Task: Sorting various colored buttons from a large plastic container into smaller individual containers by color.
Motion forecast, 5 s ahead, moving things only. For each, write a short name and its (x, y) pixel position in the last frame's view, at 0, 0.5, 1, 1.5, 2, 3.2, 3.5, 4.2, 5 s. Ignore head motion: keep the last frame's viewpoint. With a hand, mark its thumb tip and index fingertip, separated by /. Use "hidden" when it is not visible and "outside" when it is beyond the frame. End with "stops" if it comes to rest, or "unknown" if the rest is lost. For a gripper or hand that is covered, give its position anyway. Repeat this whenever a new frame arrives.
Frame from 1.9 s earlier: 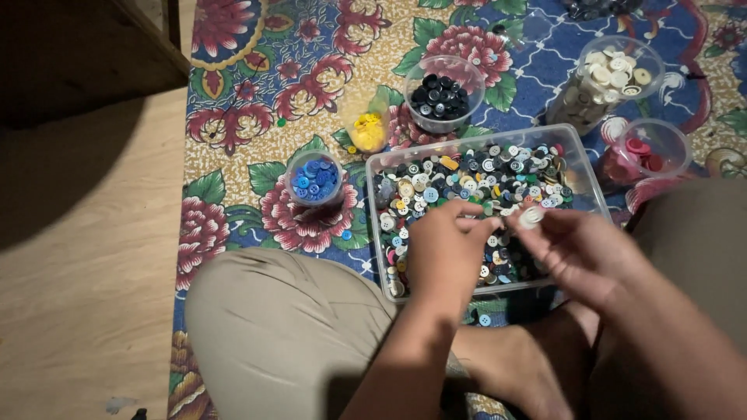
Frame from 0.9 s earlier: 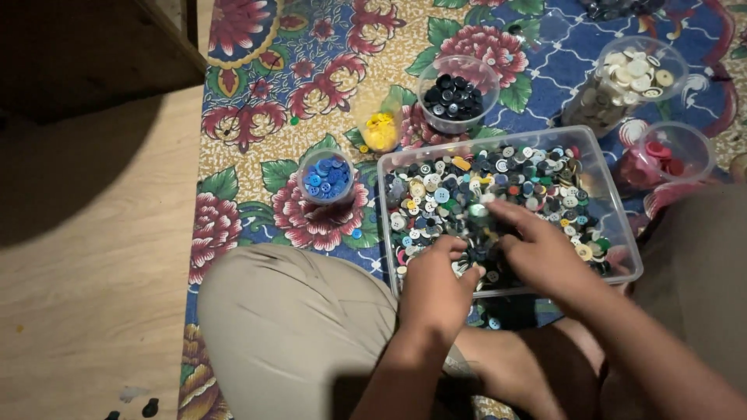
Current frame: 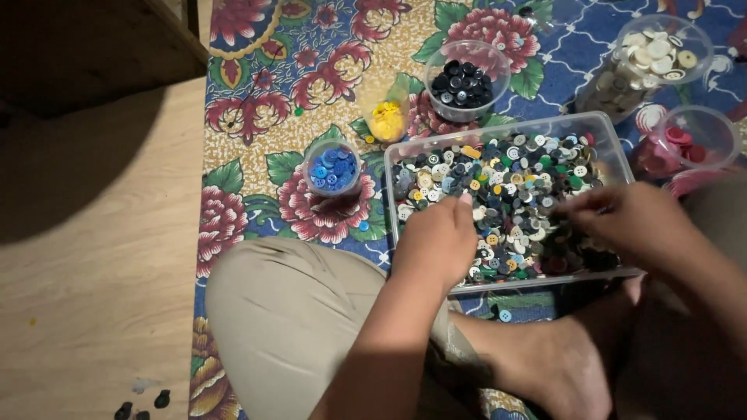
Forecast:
white round button: hidden (524, 236) (551, 227) (543, 230) (514, 238) hidden hidden hidden hidden
left hand: (462, 202)/(462, 222) (469, 257)/(472, 255) (471, 255)/(471, 255) (484, 248)/(483, 251) (502, 238)/(523, 233) (469, 245)/(475, 246) (459, 249)/(462, 252) (475, 264)/(482, 238) (467, 278)/(481, 261)
right hand: (576, 222)/(567, 217) (538, 241)/(541, 245) (561, 230)/(550, 224) (550, 235)/(538, 233) (537, 239)/(503, 229) (644, 137)/(636, 123) (502, 229)/(488, 193) (534, 251)/(499, 235) (554, 213)/(528, 183)

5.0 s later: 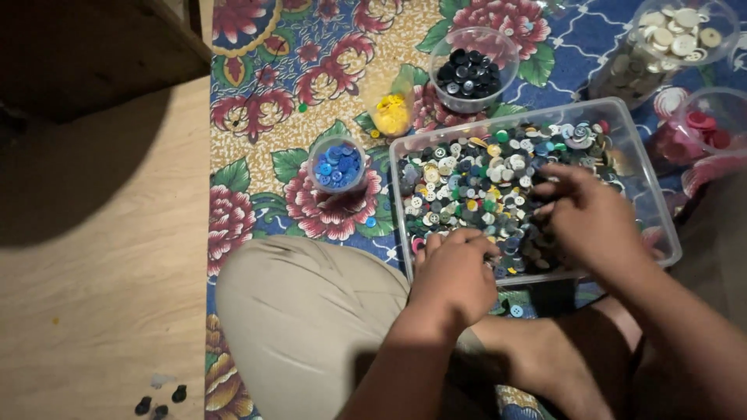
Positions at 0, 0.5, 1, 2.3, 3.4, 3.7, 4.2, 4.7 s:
white four-hole button: hidden (498, 198) (502, 187) (524, 208) hidden hidden hidden hidden
left hand: (479, 274)/(493, 256) (461, 249)/(476, 232) (452, 242)/(462, 220) (485, 209)/(489, 201) (505, 248)/(501, 228) (493, 267)/(490, 246) (474, 266)/(472, 254) (480, 277)/(479, 256)
right hand: (571, 206)/(543, 174) (512, 201)/(507, 191) (513, 198)/(515, 184) (546, 211)/(522, 198) outside/(737, 49) (658, 162)/(641, 155) (505, 260)/(460, 236) (552, 223)/(551, 204)

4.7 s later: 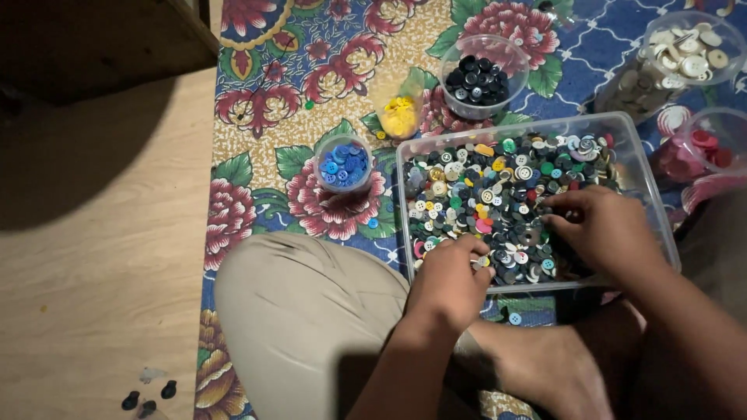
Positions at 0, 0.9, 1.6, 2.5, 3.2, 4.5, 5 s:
large cream button: hidden (583, 205) (528, 221) (527, 238) (539, 230) hidden hidden
left hand: (483, 275)/(482, 254) (468, 233)/(473, 208) (450, 266)/(458, 247) (475, 216)/(484, 193) (472, 192)/(478, 193) (491, 261)/(487, 233) (495, 266)/(488, 237)
right hand: (553, 225)/(553, 206) (588, 215)/(581, 181) (533, 229)/(529, 215) (537, 247)/(540, 243) (545, 244)/(547, 234) outside/(706, 54) (532, 242)/(529, 210)

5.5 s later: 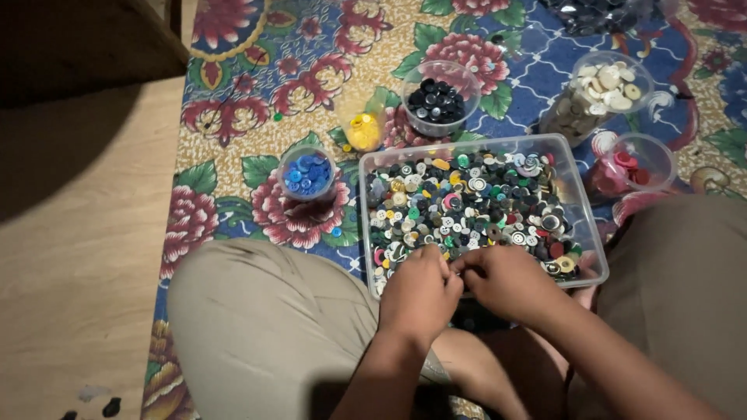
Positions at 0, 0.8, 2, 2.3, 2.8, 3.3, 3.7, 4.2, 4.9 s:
left hand: (450, 279)/(440, 279) (459, 248)/(415, 216) (358, 225)/(364, 214) (375, 244)/(390, 244) (379, 225)/(387, 223) (401, 230)/(411, 229) (397, 254)/(401, 246) (397, 242)/(403, 245) (400, 240)/(406, 234)
right hand: (472, 278)/(458, 279) (496, 264)/(472, 244) (400, 282)/(405, 268) (461, 256)/(461, 243) (444, 282)/(438, 271) (456, 280)/(449, 272) (442, 278)/(437, 269) (408, 286)/(400, 282) (437, 272)/(440, 264)

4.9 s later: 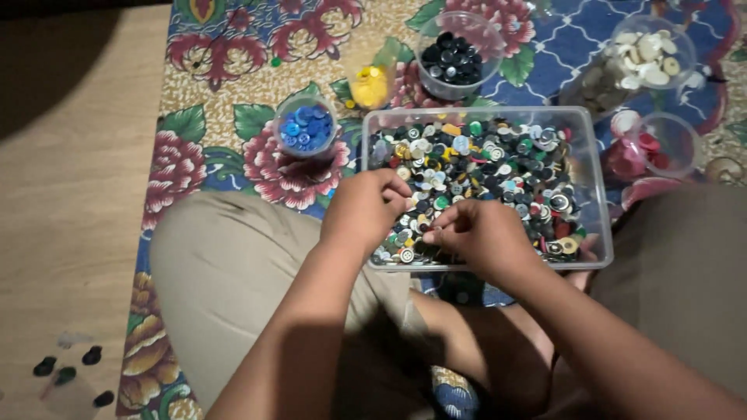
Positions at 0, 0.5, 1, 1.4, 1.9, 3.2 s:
small white button: (410, 203) (431, 201) (528, 202) hidden hidden hidden
left hand: (402, 206)/(408, 200) (421, 205)/(423, 192) (452, 215)/(449, 203) (456, 229)/(454, 214) (436, 240)/(430, 219) (433, 248)/(434, 220)
right hand: (437, 243)/(441, 234) (457, 209)/(441, 205) (543, 205)/(531, 191) (692, 95)/(668, 82) (499, 218)/(497, 197) (547, 209)/(525, 196)

